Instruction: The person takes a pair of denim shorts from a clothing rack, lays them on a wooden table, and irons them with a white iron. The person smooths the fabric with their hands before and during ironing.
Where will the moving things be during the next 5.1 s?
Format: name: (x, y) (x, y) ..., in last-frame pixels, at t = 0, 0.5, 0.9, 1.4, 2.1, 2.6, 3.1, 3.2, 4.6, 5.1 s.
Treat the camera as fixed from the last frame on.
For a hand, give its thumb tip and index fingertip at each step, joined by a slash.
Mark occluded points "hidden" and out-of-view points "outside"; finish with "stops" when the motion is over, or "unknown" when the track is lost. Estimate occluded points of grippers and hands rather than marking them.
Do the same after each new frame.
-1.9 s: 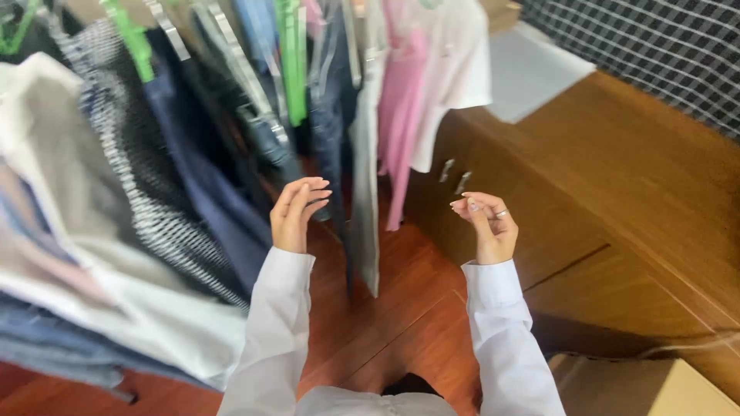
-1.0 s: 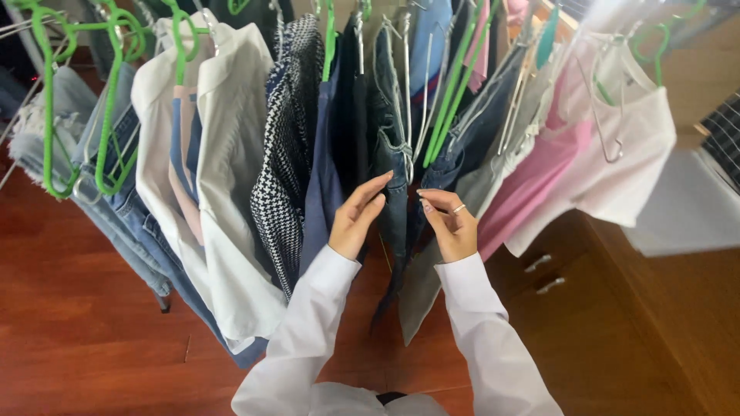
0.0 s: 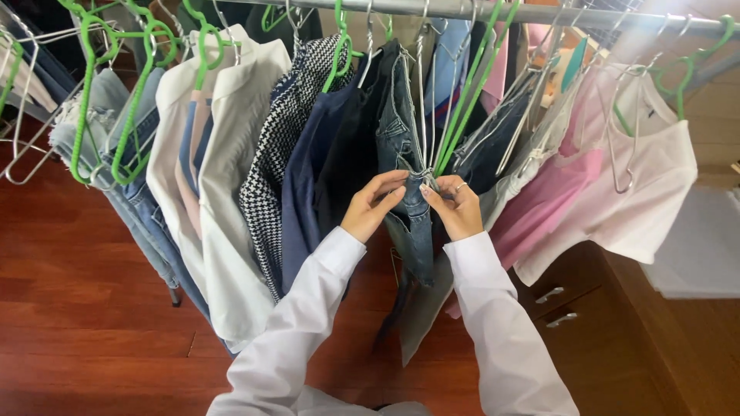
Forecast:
faded blue denim shorts: (405, 173) (422, 202) (436, 231) (447, 246) (449, 262) (487, 292) (522, 397) (533, 415) outside outside
left hand: (404, 190)/(404, 170) (439, 215)/(438, 191) (432, 198)/(433, 187) (420, 183)/(422, 173) (397, 210)/(383, 171) (399, 224)/(388, 217) (447, 293)/(430, 289) (464, 307)/(446, 303) outside outside
right hand: (421, 190)/(431, 185) (454, 206)/(456, 211) (475, 198)/(482, 203) (481, 170)/(485, 172) (518, 186)/(523, 188) (625, 274)/(636, 281) outside outside outside outside

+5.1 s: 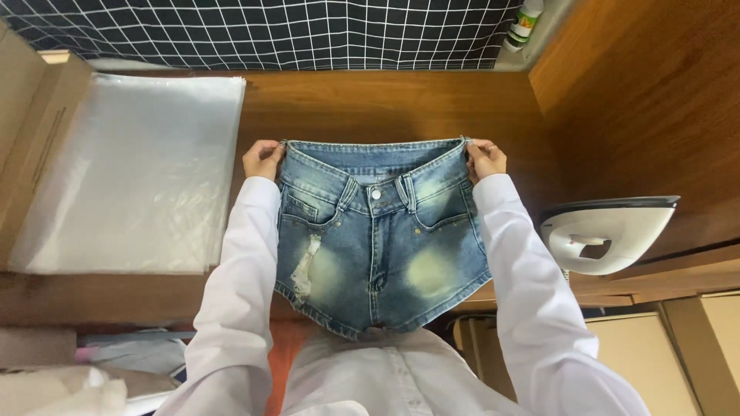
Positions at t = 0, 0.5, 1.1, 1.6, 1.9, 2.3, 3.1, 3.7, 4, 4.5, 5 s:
faded blue denim shorts: (377, 239) (375, 202) (372, 201) (371, 201) (371, 198) (368, 197) (373, 196) (378, 213) (380, 207) (376, 203) (377, 196)
left hand: (284, 147)/(279, 144) (286, 117)/(281, 114) (330, 120)/(328, 120) (315, 119)/(305, 123) (313, 118)/(303, 121) (304, 127)/(296, 122) (319, 135)/(304, 122) (308, 131)/(300, 130) (303, 126)/(299, 127) (299, 124)/(294, 125) (300, 120)/(293, 123)
right hand: (469, 144)/(469, 142) (464, 119)/(463, 118) (404, 129)/(404, 127) (410, 130)/(421, 128) (407, 127)/(418, 125) (426, 130)/(435, 117) (417, 147)/(425, 125) (439, 131)/(453, 138) (446, 126)/(452, 130) (455, 119)/(451, 126) (445, 125)/(452, 125)

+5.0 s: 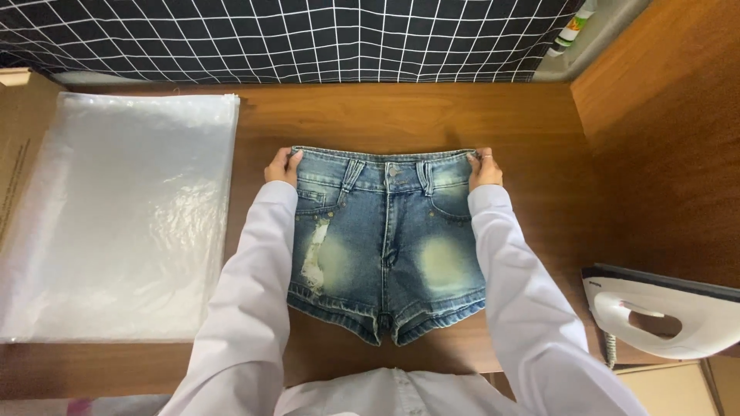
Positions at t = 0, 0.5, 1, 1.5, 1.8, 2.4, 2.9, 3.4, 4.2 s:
faded blue denim shorts: (388, 240) (386, 253) (366, 248) stops
left hand: (300, 151)/(292, 151) (296, 152)/(288, 154) (389, 193)/(378, 170) (372, 198)/(364, 171) (329, 198)/(316, 176) (368, 192)/(351, 169) (331, 174)/(320, 156) (332, 165)/(321, 149) (383, 180)/(381, 159)
right hand: (469, 155)/(476, 154) (471, 157)/(480, 153) (392, 185)/(398, 164) (404, 197)/(407, 170) (426, 207)/(434, 184) (421, 197)/(432, 177) (408, 191)/(415, 170) (434, 175)/(450, 154) (387, 208)/(388, 183)

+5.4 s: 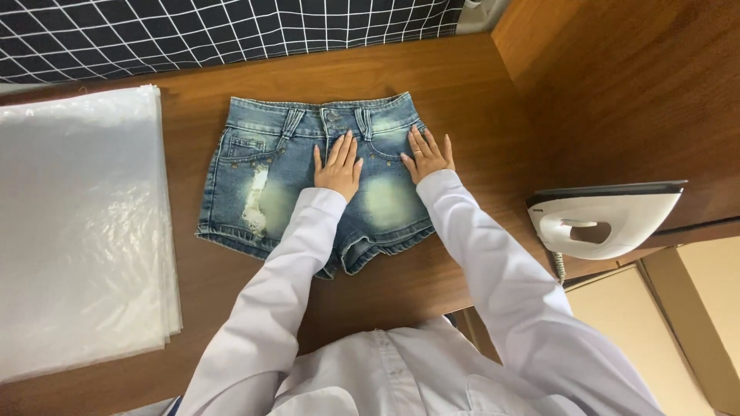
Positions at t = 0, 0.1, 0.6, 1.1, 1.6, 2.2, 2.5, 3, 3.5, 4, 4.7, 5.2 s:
left hand: (361, 160)/(356, 138) (360, 161)/(355, 139) (365, 155)/(362, 136) (377, 189)/(369, 163) (347, 205)/(350, 192) (305, 213)/(313, 199) (314, 218)/(317, 206) (310, 240)/(319, 208) (314, 233)/(322, 213) (316, 249)/(324, 216) (326, 208)/(314, 190) (318, 200)/(317, 177)
right hand: (400, 156)/(408, 133) (386, 154)/(399, 134) (440, 177)/(449, 154) (397, 184)/(401, 155) (376, 196)/(377, 163) (356, 199)/(352, 177) (348, 212)/(344, 185) (354, 239)/(346, 222) (359, 227)/(355, 220) (355, 245)/(344, 237) (338, 204)/(345, 180) (345, 203)/(340, 175)

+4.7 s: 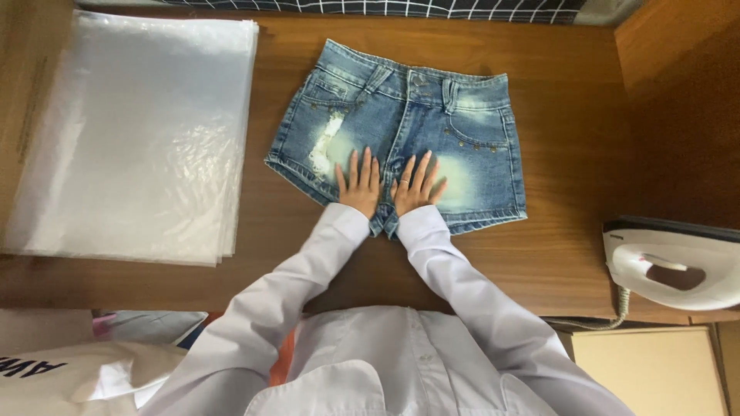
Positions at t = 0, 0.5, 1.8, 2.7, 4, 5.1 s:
left hand: (384, 178)/(377, 158) (379, 169)/(384, 146) (336, 148)/(325, 124) (339, 188)/(330, 160) (391, 175)/(387, 151) (362, 171)/(355, 147)
right hand: (397, 178)/(411, 156) (405, 178)/(407, 149) (403, 150)/(409, 125) (405, 149)/(410, 124) (409, 158)/(424, 131) (435, 179)/(447, 149)

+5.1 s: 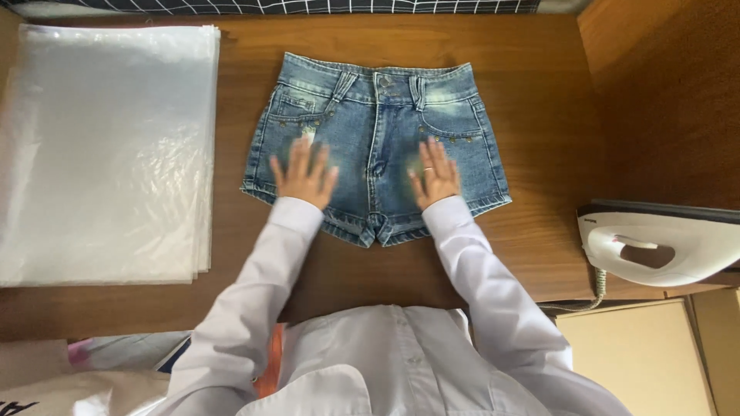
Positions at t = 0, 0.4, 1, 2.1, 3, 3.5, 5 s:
white iron: (659, 244) (659, 244) (679, 240) (432, 220) (416, 189) (416, 184) (442, 210)
left hand: (335, 172)/(327, 148) (363, 168)/(354, 141) (390, 169)/(384, 137) (376, 165)/(370, 139) (383, 133)/(371, 111) (383, 132)/(382, 110) (376, 146)/(377, 125)
right hand: (409, 175)/(419, 144) (456, 186)/(469, 160) (612, 234)/(659, 241) (428, 189)/(427, 193) (410, 136)/(413, 129) (409, 129)/(403, 119) (429, 231)/(421, 227)

